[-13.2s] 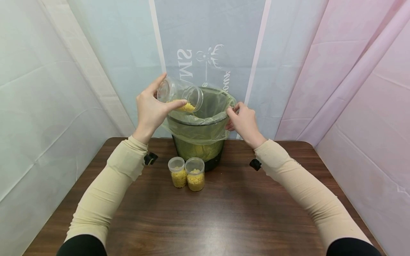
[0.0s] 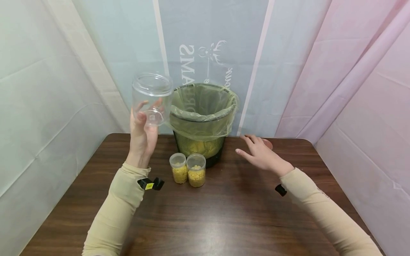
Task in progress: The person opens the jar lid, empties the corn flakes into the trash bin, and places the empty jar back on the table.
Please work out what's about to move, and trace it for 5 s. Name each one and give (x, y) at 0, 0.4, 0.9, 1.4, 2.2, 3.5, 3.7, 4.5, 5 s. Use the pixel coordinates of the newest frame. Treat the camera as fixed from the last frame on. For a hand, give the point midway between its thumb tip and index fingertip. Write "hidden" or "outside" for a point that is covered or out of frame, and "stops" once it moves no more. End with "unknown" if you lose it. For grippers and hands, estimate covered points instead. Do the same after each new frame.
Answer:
wide clear plastic jar: (152, 100) (152, 104) (151, 112) (151, 119) (150, 131) (152, 146) (152, 146) (151, 143) (150, 141)
left hand: (144, 107) (144, 107) (150, 113) (152, 120) (152, 132) (154, 147) (154, 148) (152, 144) (151, 142)
right hand: (242, 144) (243, 147) (245, 152) (248, 156) (255, 161) (266, 162) (268, 163) (274, 165) (279, 164)

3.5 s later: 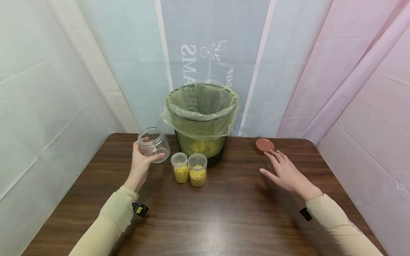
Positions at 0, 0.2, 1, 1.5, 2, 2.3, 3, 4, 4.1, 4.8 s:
wide clear plastic jar: (154, 145) (154, 145) (153, 142) (152, 140) (150, 139) stops
left hand: (156, 147) (155, 147) (153, 144) (153, 142) (150, 140) (150, 139) (150, 138) (149, 137) (148, 136) (144, 136)
right hand: (267, 162) (269, 163) (276, 165) (280, 164) (286, 165) (289, 166) (295, 167) (295, 166) (294, 166) (289, 168)

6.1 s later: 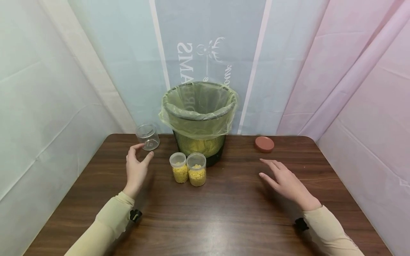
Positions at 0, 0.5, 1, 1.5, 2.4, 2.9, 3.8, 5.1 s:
larger clear-lidded jar of corn flakes: (197, 170) (197, 170) (197, 170) (197, 170) (197, 170) (197, 170) (198, 171) (210, 164)
left hand: (149, 149) (161, 153) (170, 155) (174, 156) (177, 156) (177, 157) (181, 159) (195, 163)
right hand: (265, 169) (250, 169) (230, 168) (216, 167) (202, 164) (198, 164) (200, 165) (219, 157)

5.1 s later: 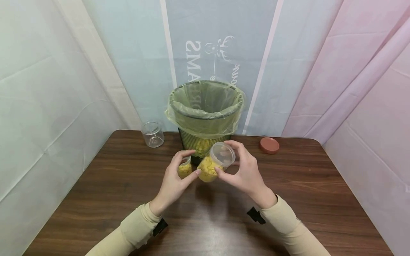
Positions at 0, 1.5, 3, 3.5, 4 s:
left hand: (200, 162) (218, 169) (219, 170) stops
right hand: (225, 157) (237, 155) (239, 140) (234, 146) (238, 148)

